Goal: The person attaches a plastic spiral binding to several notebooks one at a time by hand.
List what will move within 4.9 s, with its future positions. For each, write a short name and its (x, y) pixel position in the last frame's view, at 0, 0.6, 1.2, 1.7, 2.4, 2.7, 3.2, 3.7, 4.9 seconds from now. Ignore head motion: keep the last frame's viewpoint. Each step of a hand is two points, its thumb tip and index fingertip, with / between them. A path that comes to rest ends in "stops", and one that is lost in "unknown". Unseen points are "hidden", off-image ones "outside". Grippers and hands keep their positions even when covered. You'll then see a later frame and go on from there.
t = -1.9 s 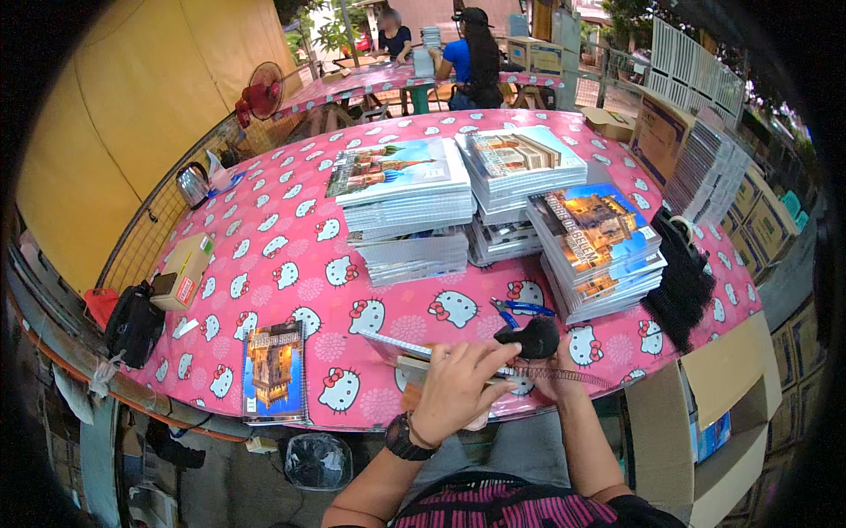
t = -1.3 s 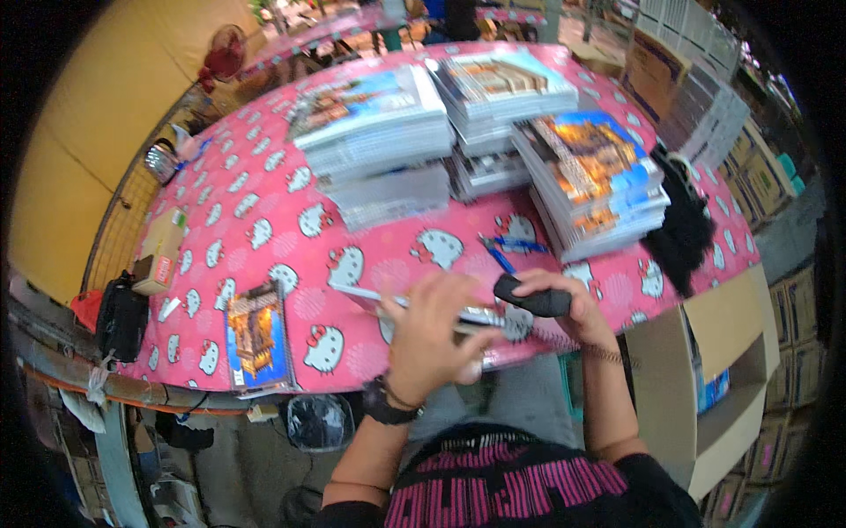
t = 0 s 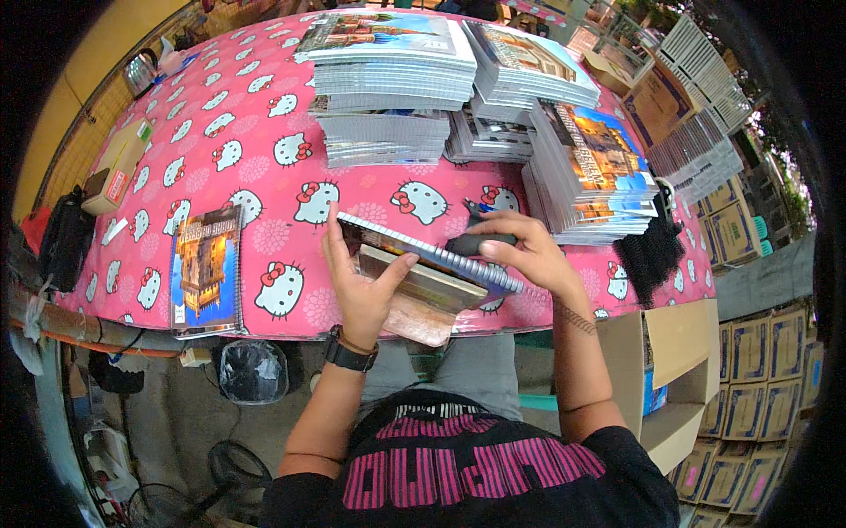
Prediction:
notebook with blue tower cover: (426, 260) (450, 271) (451, 265) (455, 266) (460, 260) (455, 270) (453, 271) (440, 275) (199, 278)
black rubber grip pad: (476, 244) (494, 229) (477, 232) (448, 219) stops
black plastic spiral coil: (509, 281) (515, 286) (491, 266) (479, 259) (478, 255) (457, 254) (453, 255) (442, 255) (230, 275)
left hand: (413, 256)/(335, 206) (413, 253)/(362, 207) (390, 235)/(366, 199) (393, 235)/(369, 202) (435, 252)/(432, 228) (438, 260)/(440, 237) (432, 258)/(424, 238) (442, 254)/(432, 240) (187, 284)/(155, 285)
right hand: (491, 251)/(475, 238) (535, 251)/(486, 225) (500, 233)/(457, 227) (464, 220)/(438, 223) (462, 281)/(459, 237) (441, 290)/(458, 227) (442, 272)/(451, 245) (443, 259)/(445, 235) (554, 229)/(564, 192)

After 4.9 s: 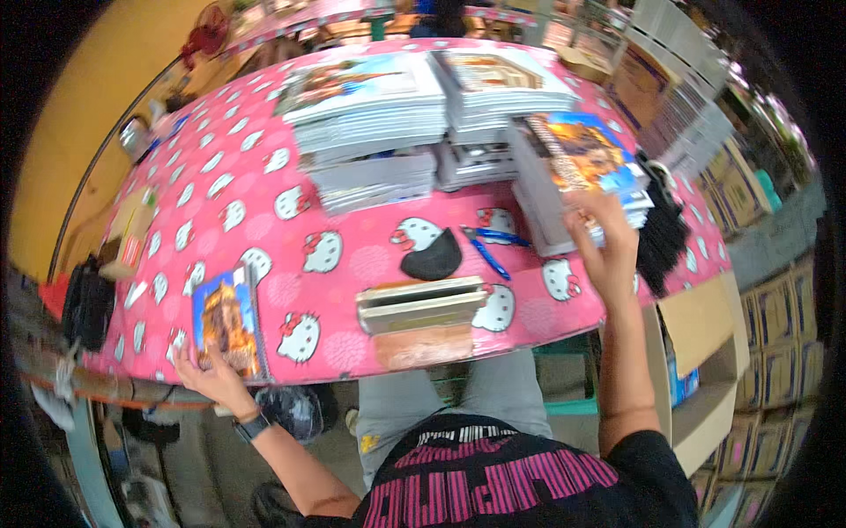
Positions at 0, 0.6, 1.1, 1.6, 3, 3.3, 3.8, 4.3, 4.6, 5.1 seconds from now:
notebook with blue tower cover: (579, 153) (593, 163) (581, 199) (471, 267) (422, 290) (420, 286) (404, 291) (393, 281) (392, 280) (380, 279)
black plastic spiral coil: hidden hidden hidden hidden hidden hidden (693, 246) (519, 284) (503, 294) (518, 321)
wooden book stand: (423, 323) (453, 315) (452, 343) stops
left hand: (216, 331)/(185, 333) (430, 299)/(426, 285) (452, 286)/(481, 270) (402, 288)/(392, 256) (332, 261)/(335, 252) (318, 264)/(337, 265) (316, 266)/(291, 246) (492, 291)/(475, 270) (492, 296)/(479, 267) (482, 320)/(484, 304)
right hand: (557, 244)/(560, 207) (581, 213)/(585, 194) (583, 256)/(580, 241) (525, 276)/(525, 253) (634, 246)/(641, 235) (652, 228)/(655, 226) (705, 223)/(693, 204) (520, 293)/(516, 272) (512, 299)/(500, 286) (501, 305)/(485, 275)

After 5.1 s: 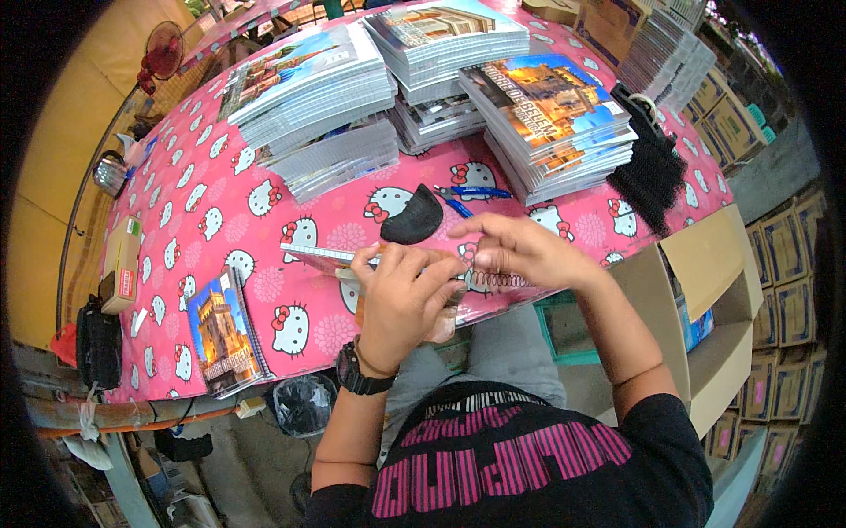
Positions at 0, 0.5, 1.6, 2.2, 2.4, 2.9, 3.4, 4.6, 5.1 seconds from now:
notebook with blue tower cover: (344, 260) (345, 255) (369, 258) (412, 268) (399, 263) (408, 259) (409, 257) (424, 260) (422, 272)
black rubber grip pad: (412, 218) (411, 215) (495, 259) (480, 229) (466, 224) (448, 217) (434, 203) (406, 205) (421, 205)
black plastic spiral coil: (497, 280) (490, 280) (537, 305) (524, 291) (518, 271) (480, 265) (443, 255) (441, 247) (422, 227)
left hand: (456, 285)/(454, 268) (469, 277)/(461, 249) (459, 280)/(440, 261) (443, 283)/(418, 259) (427, 262)/(376, 205) (380, 256)/(314, 230) (380, 250)/(317, 224) (367, 240)/(353, 218) (421, 236)/(412, 214)
right hand: (475, 265)/(454, 236) (411, 239)/(415, 195) (529, 269)/(494, 249) (502, 245)/(485, 229) (477, 232)/(469, 217) (466, 232)/(448, 214) (454, 200)/(424, 205) (418, 236)/(407, 192) (418, 231)/(442, 211)

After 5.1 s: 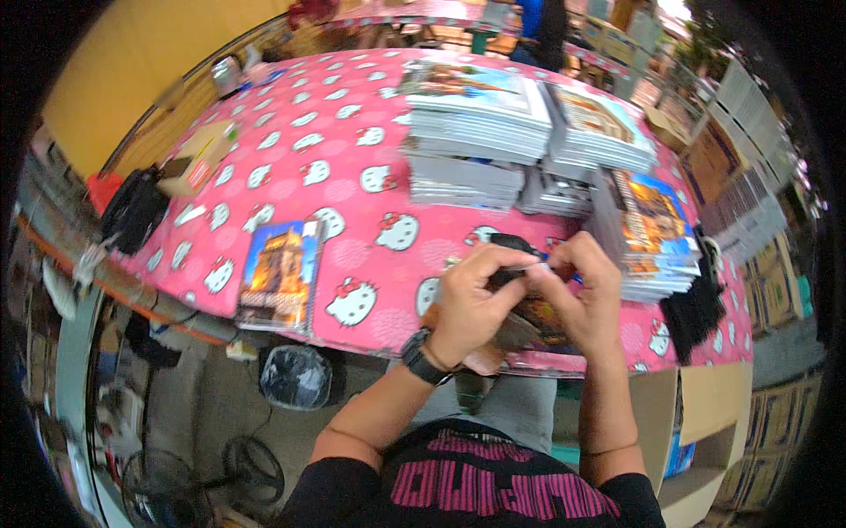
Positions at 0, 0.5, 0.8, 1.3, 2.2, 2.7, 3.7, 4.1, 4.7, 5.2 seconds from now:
notebook with blue tower cover: (531, 301) (403, 230) (268, 282) (279, 272) stops
notebook with blue tower cover: (653, 218) (653, 218) (653, 218) (653, 218) (663, 224) (662, 225) (662, 217) (661, 214) (709, 190) (509, 231)
black plastic spiral coil: (539, 269) (414, 202) (352, 241) (302, 276) (314, 278) stops
wooden book stand: (492, 348) (492, 348) (492, 348) (492, 348) (492, 348) (507, 311) (507, 310) (505, 309) (513, 320) (513, 320)
bunch of unbound tower-cover notebooks: hidden (641, 223) (641, 223) (641, 223) (658, 232) stops
left hand: (523, 277)/(525, 258) (300, 207)/(307, 199) (262, 178)/(256, 192) (311, 214)/(297, 197) (467, 300)/(459, 253) (491, 298)/(484, 268) (487, 298)/(486, 266) (487, 296)/(485, 266) (498, 303)/(487, 263) (455, 277)/(454, 253)
right hand: (530, 272)/(552, 265) (618, 275)/(627, 244) (586, 328)/(585, 325) (642, 270)/(652, 242) (621, 252)/(627, 236) (615, 244)/(622, 226) (624, 246)/(612, 220) (626, 245)/(613, 225) (702, 198)/(711, 184) (563, 306)/(590, 268)

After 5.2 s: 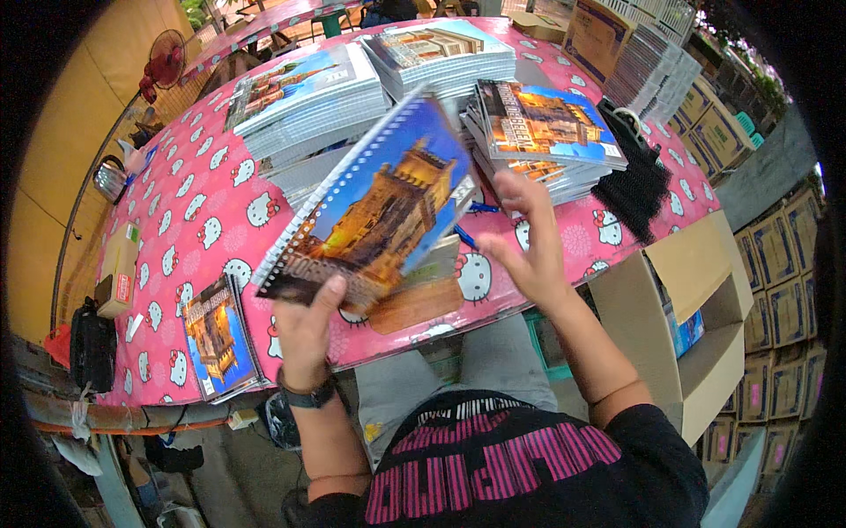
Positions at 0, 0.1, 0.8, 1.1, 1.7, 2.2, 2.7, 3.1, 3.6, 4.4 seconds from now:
notebook with blue tower cover: (370, 205) (399, 218) (401, 215) (398, 220) (367, 267) (366, 270) (370, 269) (410, 261) (365, 264) (363, 266)
black plastic spiral coil: hidden hidden hidden hidden hidden hidden hidden (671, 172) (494, 244) (470, 261)
left hand: (339, 278)/(329, 253) (334, 267)/(327, 246) (334, 250)/(328, 232) (333, 260)/(322, 238) (268, 267)/(278, 249) (278, 264)/(286, 240) (274, 271)/(287, 247) (414, 285)/(359, 229) (463, 259)/(442, 226) (465, 281)/(452, 245)
right hand: (467, 254)/(479, 200) (476, 229)/(486, 190) (474, 219)/(469, 201) (464, 227)/(459, 207) (427, 271)/(415, 244) (606, 194)/(608, 183) (622, 171)/(624, 165) (679, 150)/(669, 136) (499, 255)/(485, 231) (476, 276)/(462, 251)

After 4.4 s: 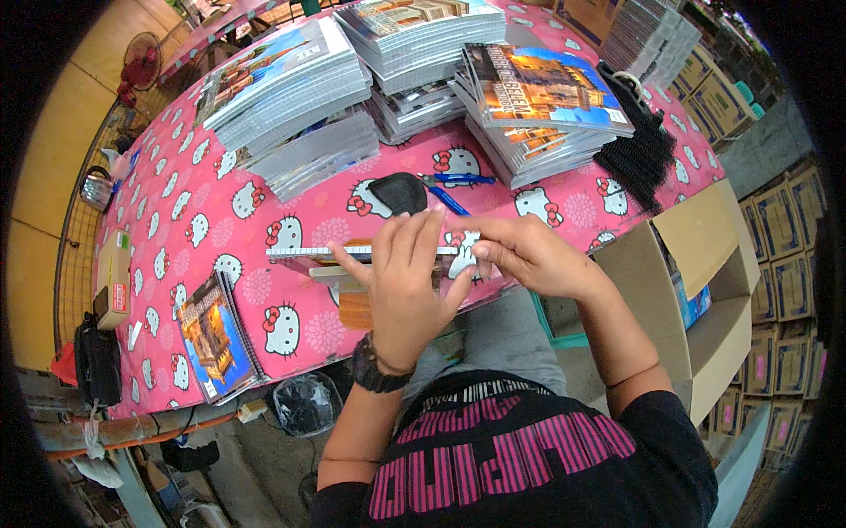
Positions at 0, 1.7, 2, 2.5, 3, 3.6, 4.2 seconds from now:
notebook with blue tower cover: (350, 255) (326, 259) (328, 257) (320, 255) (323, 256) (365, 253) (379, 259)
black rubber grip pad: (399, 193) (471, 224) (480, 226) (492, 220) (482, 226) (459, 254) (433, 217)
black plastic spiral coil: (465, 242) (513, 295) (498, 248) (535, 284) (534, 294) (517, 283) (485, 267)
left hand: (462, 262)/(445, 225) (456, 276)/(451, 259) (456, 269)/(449, 255) (454, 274)/(444, 253) (445, 271)/(423, 239) (420, 275)/(383, 224) (374, 267)/(302, 224)
right hand: (474, 258)/(456, 231) (490, 231)/(456, 215) (522, 225)/(462, 217) (551, 219)/(478, 215) (536, 229)/(470, 224) (475, 239)/(455, 233) (442, 232)/(427, 222)

